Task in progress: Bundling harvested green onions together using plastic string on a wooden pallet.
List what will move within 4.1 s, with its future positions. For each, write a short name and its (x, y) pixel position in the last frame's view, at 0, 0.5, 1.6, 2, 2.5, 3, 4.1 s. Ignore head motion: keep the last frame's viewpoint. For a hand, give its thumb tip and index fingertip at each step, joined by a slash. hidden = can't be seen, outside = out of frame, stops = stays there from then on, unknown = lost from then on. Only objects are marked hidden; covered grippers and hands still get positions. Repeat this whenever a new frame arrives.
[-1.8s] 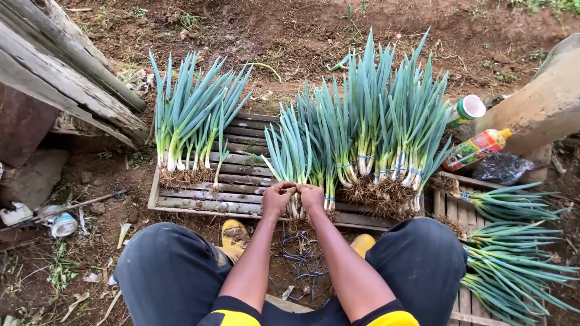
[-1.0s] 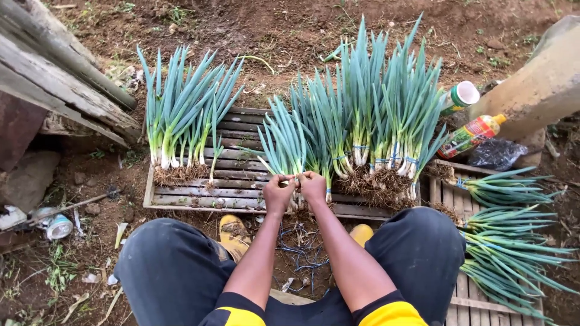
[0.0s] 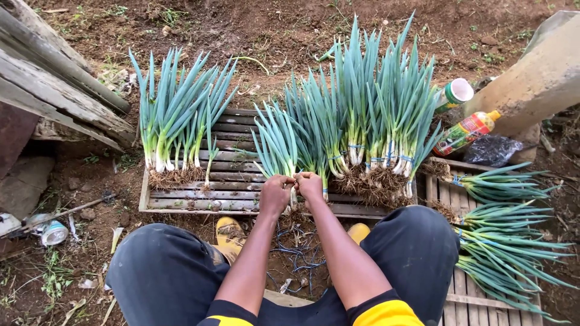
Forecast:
left hand: (293, 185)/(295, 184) (289, 190)/(289, 196) (290, 182)/(288, 181) (289, 180)/(288, 180) (289, 174)/(288, 178) stops
right hand: (295, 174)/(297, 176) (292, 184)/(296, 176) (297, 182)/(294, 177) (295, 180)/(295, 179) (299, 176)/(299, 175) (305, 171)/(305, 174) (320, 172)/(318, 174)

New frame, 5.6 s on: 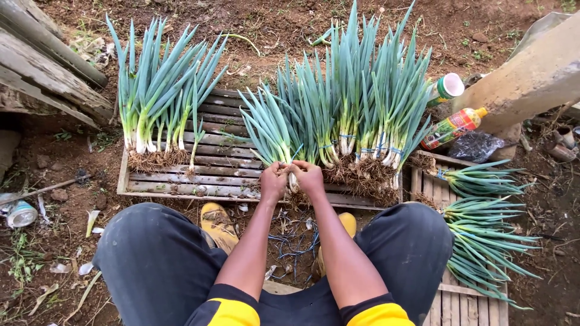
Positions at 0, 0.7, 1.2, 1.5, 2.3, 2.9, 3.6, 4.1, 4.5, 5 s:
short blue plastic string tie: (289, 168) (284, 174) (285, 175) (286, 176) (284, 180) (286, 171) (289, 169) (291, 167) (294, 167) (298, 167)
left hand: (293, 169)/(290, 172) (267, 168)/(278, 164) (280, 183)/(281, 184) (282, 185)/(278, 188) (277, 182)/(277, 187) (287, 170)/(285, 175) (290, 164)/(289, 168) (292, 167)/(291, 167) (296, 171)/(295, 170) (301, 169)/(297, 167)
right hand: (285, 169)/(289, 166) (291, 165)/(291, 165) (287, 167)/(287, 167) (289, 166)/(288, 166) (289, 171)/(287, 170) (289, 173)/(288, 172) (289, 171)/(287, 171) (292, 168)/(291, 168) (295, 166)/(293, 166) (297, 166)/(295, 165)

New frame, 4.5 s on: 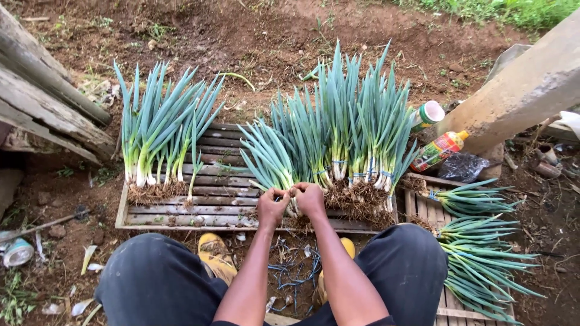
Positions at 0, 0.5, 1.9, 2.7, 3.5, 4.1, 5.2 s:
left hand: (292, 198)/(291, 197) (296, 196)/(293, 194) (292, 200)/(293, 195) (287, 200)/(291, 200) (283, 197)/(283, 208) (286, 207)/(289, 209) (287, 202)/(288, 204)

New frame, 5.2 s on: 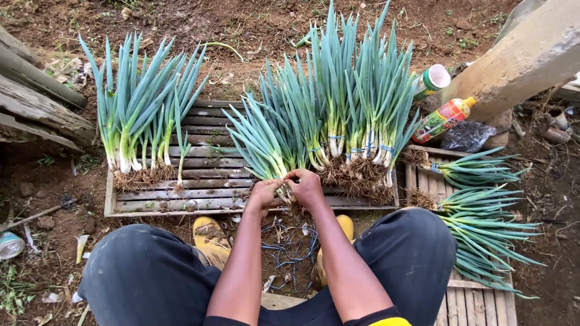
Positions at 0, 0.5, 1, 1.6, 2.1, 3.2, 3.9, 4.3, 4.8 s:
bunch of green onions: (263, 149) (265, 147) (267, 145) (263, 149) (256, 142) (324, 106) (322, 110) (313, 128) (313, 128)
left hand: (282, 181)/(284, 182) (283, 179)/(281, 181) (278, 177)/(281, 179) (290, 176)/(282, 180) (294, 181)/(277, 182) (343, 147)/(331, 142) (339, 143)/(320, 141) (299, 116)/(286, 109) (179, 121)/(171, 120)
right hand: (286, 183)/(285, 180) (288, 181)/(288, 181) (294, 177)/(292, 176) (298, 173)/(293, 171) (296, 164)/(292, 164) (462, 108)/(465, 96) (412, 98)/(411, 87) (358, 101)/(357, 93) (287, 122)/(287, 120)

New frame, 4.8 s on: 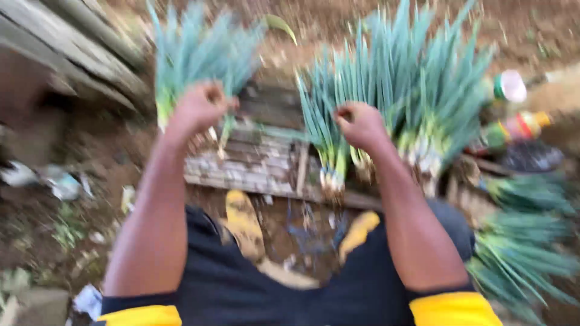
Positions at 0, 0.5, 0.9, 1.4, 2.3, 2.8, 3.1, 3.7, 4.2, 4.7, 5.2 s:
long blue plastic string: hidden hidden hidden hidden hidden hidden (299, 228) (281, 206) (300, 160) (293, 149) (287, 130)
left hand: (234, 103)/(225, 100) (266, 114)/(254, 89) (247, 117)/(237, 93) (244, 119)/(232, 92) (252, 126)/(245, 97) (255, 129)/(246, 100) (249, 135)/(242, 106) (259, 132)/(249, 103) (269, 137)/(267, 116) (287, 132)/(289, 137) (259, 123)/(270, 136)
right hand: (337, 118)/(337, 116) (324, 210)/(318, 211) (298, 226)/(296, 224) (285, 204)/(290, 208) (294, 212)/(292, 213) (284, 234)/(282, 229) (284, 234)/(278, 230) (295, 192)/(293, 192) (298, 156)/(299, 155) (301, 147)/(300, 145) (307, 144)/(304, 141)

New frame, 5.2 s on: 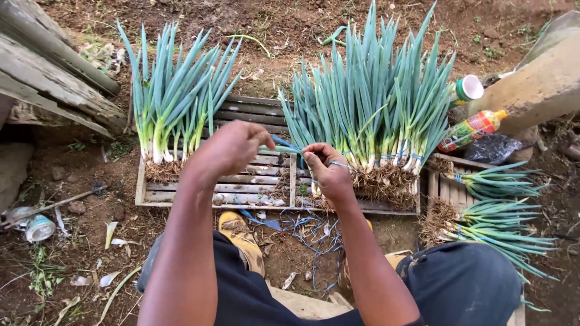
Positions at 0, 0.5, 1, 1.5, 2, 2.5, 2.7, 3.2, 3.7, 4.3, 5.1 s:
long blue plastic string: (285, 145) (242, 128) (244, 128) (254, 130) (280, 133) (270, 127) (282, 117) (272, 139) (342, 121) (369, 138) (286, 124)
left hand: (260, 141)/(270, 152) (216, 98)/(230, 105) (216, 93)/(229, 97) (230, 104)/(243, 107) (271, 142)/(275, 139) (235, 111)/(238, 127) (223, 107)/(225, 121) (265, 121)/(268, 127) (316, 165)/(314, 172) (309, 160)/(312, 170) (266, 120)/(266, 128)
right hand: (305, 156)/(302, 153) (296, 210)/(296, 216) (302, 250)/(306, 249) (295, 205)/(292, 214) (284, 137)/(281, 142) (336, 143)/(329, 148) (361, 131)/(358, 131) (296, 155)/(289, 134) (385, 106)/(382, 105) (450, 91)/(450, 88) (313, 139)/(305, 146)

